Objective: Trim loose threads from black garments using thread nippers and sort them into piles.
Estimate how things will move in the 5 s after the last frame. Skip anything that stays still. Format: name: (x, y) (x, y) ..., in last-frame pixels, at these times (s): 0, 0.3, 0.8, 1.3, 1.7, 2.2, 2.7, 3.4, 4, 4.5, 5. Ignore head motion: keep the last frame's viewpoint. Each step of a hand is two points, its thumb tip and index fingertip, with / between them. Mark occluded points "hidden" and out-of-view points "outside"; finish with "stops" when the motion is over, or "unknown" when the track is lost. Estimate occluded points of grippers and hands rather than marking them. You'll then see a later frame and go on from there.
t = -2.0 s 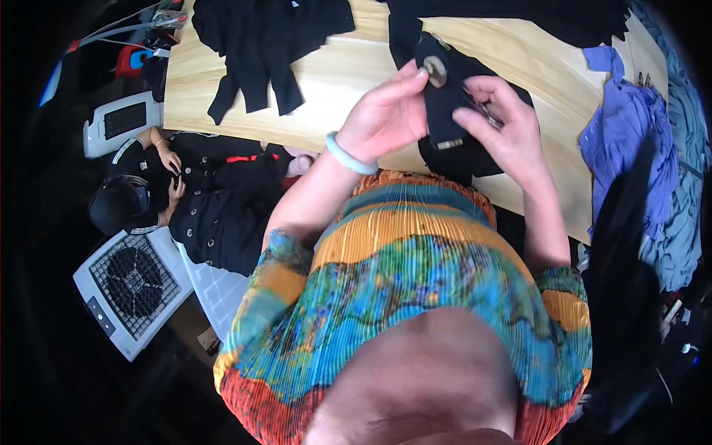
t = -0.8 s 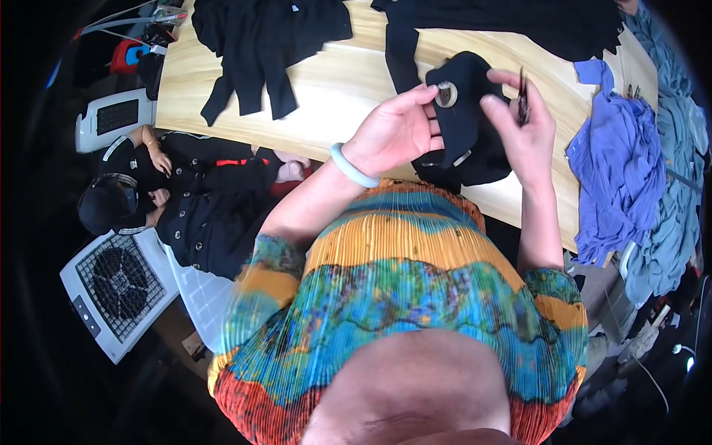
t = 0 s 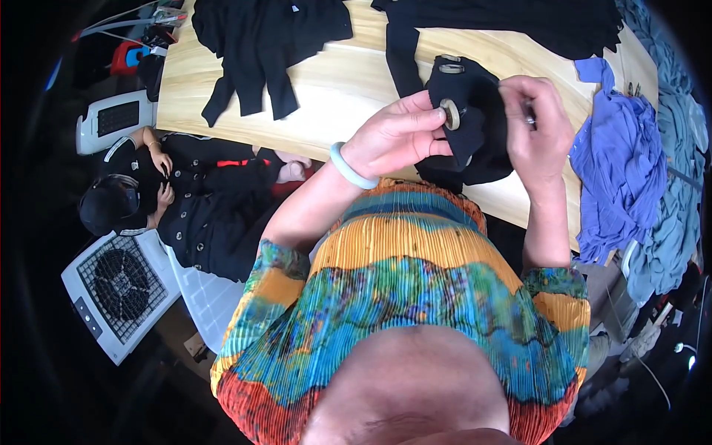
black buttoned cardigan: (473, 125) (464, 121) (471, 112) (472, 124) (472, 108) (441, 117) (419, 128) (424, 131) (429, 129) (436, 123) (433, 120)
thread nippers: (530, 112) (493, 131) (481, 152) (539, 125) (478, 155) (525, 110) (462, 124) (462, 123) (471, 126) (485, 98) (468, 110)
left hand: (439, 110)/(463, 94) (429, 107)/(453, 81) (443, 113)/(466, 99) (441, 122)/(472, 101) (448, 117)/(468, 108) (389, 98)/(423, 59) (392, 112)/(413, 74) (405, 114)/(417, 81) (412, 113)/(423, 88) (396, 96)/(423, 68) (382, 67)/(417, 61)
right hand: (512, 101)/(510, 84) (484, 143)/(500, 116) (474, 143)/(477, 113) (513, 113)/(515, 96) (484, 140)/(478, 117) (485, 96)/(490, 86) (447, 138)/(458, 109) (446, 131)/(455, 110) (447, 126)/(455, 112) (462, 108)/(475, 73) (450, 110)/(451, 79)

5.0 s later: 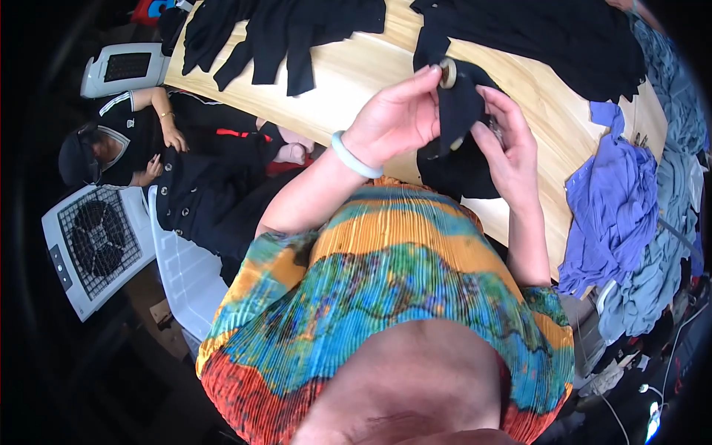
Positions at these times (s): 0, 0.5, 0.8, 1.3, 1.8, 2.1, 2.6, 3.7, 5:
black buttoned cardigan: (458, 128) (474, 134) (477, 138) (470, 138) (474, 143) (485, 138) stops
thread nippers: (494, 126) (547, 93) (548, 83) (503, 127) (501, 142) (555, 145) (506, 169) (498, 150) (536, 144)
left hand: (422, 66)/(457, 68) (443, 104)/(458, 104) (456, 115)/(466, 117) (449, 95)/(469, 97) (456, 118)/(474, 114) (452, 121)/(476, 107) (460, 135)/(481, 108) (454, 138)/(473, 116) (454, 94)/(482, 88)
right hand: (477, 122)/(484, 93) (515, 93)/(525, 79) (513, 87)/(521, 73) (474, 126)/(485, 108) (501, 135)/(493, 117) (525, 133)/(545, 112) (490, 172)/(505, 154) (489, 157)/(496, 148) (500, 137)/(511, 105)

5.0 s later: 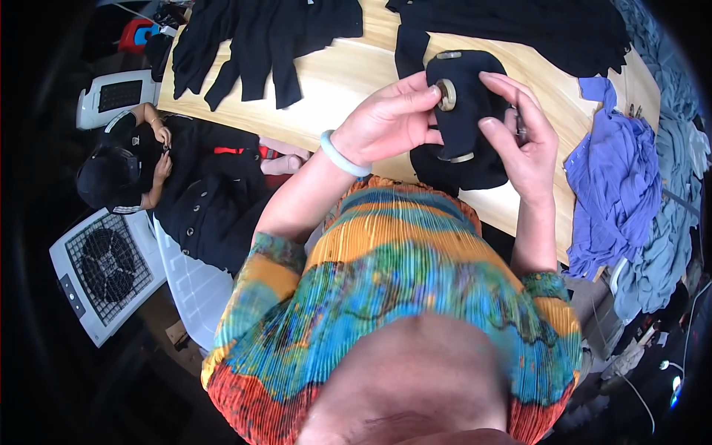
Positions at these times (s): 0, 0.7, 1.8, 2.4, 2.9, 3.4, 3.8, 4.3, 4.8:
thread nippers: (520, 123) (542, 120) (514, 89) (512, 129) (496, 152) (489, 150) (484, 148) (510, 118) (489, 102)
left hand: (429, 85)/(459, 75) (426, 100)/(459, 80) (429, 92)/(443, 88) (443, 106)/(456, 97) (441, 114)/(463, 90) (444, 123)/(461, 95) (446, 125)/(461, 100) (443, 99)/(459, 96) (428, 60)/(452, 65)
right hand: (481, 122)/(488, 88) (502, 111)/(514, 105) (483, 86)/(480, 74) (497, 118)/(489, 100) (485, 160)/(493, 140) (476, 156)/(483, 141) (472, 150)/(478, 138) (480, 105)/(484, 92) (458, 110)/(469, 92)

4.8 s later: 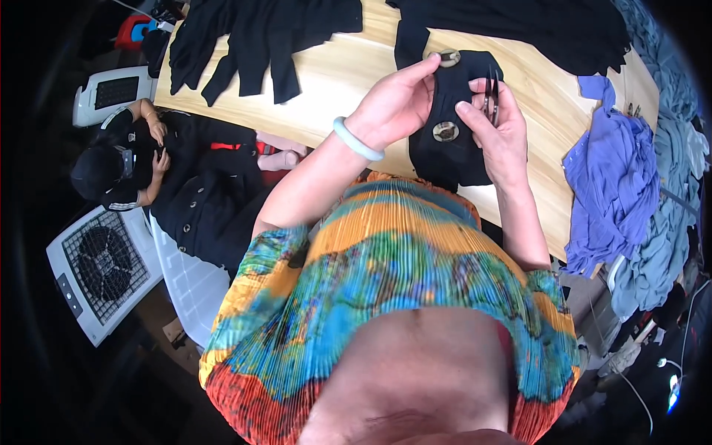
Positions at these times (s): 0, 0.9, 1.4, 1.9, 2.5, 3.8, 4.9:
black buttoned cardigan: (454, 122) (458, 120) (457, 125) (461, 118) (475, 120) (475, 118) (469, 116)
thread nippers: (492, 98) (514, 98) (490, 125) (487, 135) (542, 138) (518, 124) (506, 152)
left hand: (430, 55)/(454, 60) (431, 84)/(452, 89) (441, 102)/(446, 107) (441, 102)/(458, 97) (441, 113)/(463, 92) (439, 108)/(461, 83) (433, 108)/(456, 85)
right hand: (461, 105)/(471, 88) (480, 98)/(492, 74) (478, 122)/(479, 105) (479, 131)/(475, 108) (517, 139)/(541, 109) (509, 134)/(512, 120) (491, 161)/(506, 129)

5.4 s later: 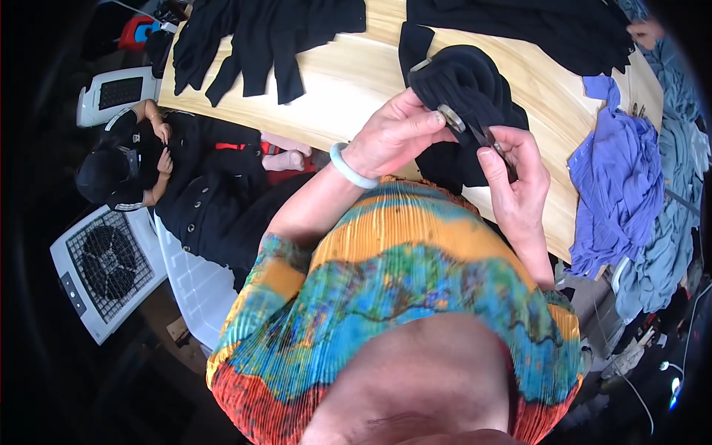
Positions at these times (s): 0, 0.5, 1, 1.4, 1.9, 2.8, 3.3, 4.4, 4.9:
black buttoned cardigan: (469, 113) (469, 111) (469, 109) (471, 107) (472, 108) (481, 119) (506, 136) (491, 157) (504, 165)
thread nippers: (493, 147) (495, 150) (489, 142) (493, 141) (490, 145) (561, 115) (591, 159) (553, 127) (621, 173)
left hand: (438, 113)/(458, 87) (443, 116)/(460, 95) (444, 118)/(460, 97) (441, 113)/(460, 93) (446, 116)/(463, 98) (488, 171)/(491, 157) (492, 148)/(488, 135) (533, 107)/(537, 89) (529, 143)/(551, 131)
right hand: (481, 150)/(494, 136) (479, 147)/(493, 136) (472, 139)/(485, 129) (471, 140)/(485, 127) (471, 142)/(485, 129) (538, 112)/(533, 112) (565, 168)/(573, 145) (525, 129)/(564, 93) (594, 169)/(601, 154)

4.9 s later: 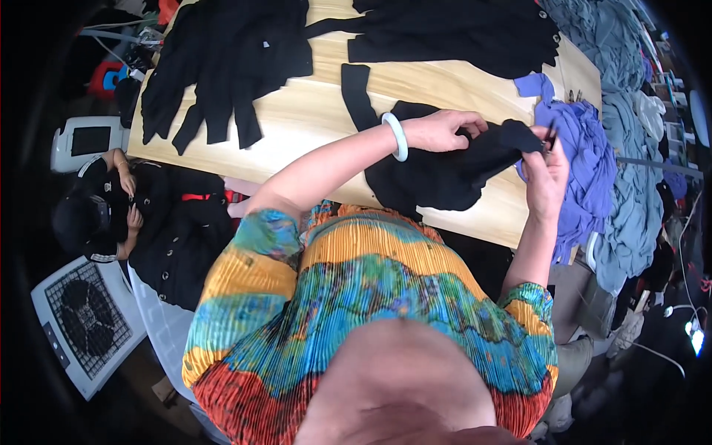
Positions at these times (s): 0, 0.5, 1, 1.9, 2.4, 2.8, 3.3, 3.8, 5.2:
black buttoned cardigan: (445, 167) (470, 166) (472, 150) (476, 108) (423, 62) (393, 83) (376, 89) (361, 87) (354, 108)
thread nippers: (551, 140) (586, 157) (575, 142) (608, 124) (560, 107) (361, 92) (344, 54) (442, 98) (399, 131)
left hand: (465, 144)/(484, 129) (456, 151)/(461, 142) (426, 122)/(415, 115) (392, 58)/(395, 42) (296, 0)/outside (392, 183)/(377, 141) (378, 137)/(353, 108) (309, 82)/(322, 81) (318, 129)/(316, 115)
right hand: (525, 145)/(528, 131) (560, 159)/(562, 143) (556, 145)/(555, 135) (593, 114)/(592, 110) (537, 103)/(540, 91) (346, 102)/(357, 99) (321, 71)/(340, 81) (422, 103)/(424, 98) (387, 138)/(378, 121)

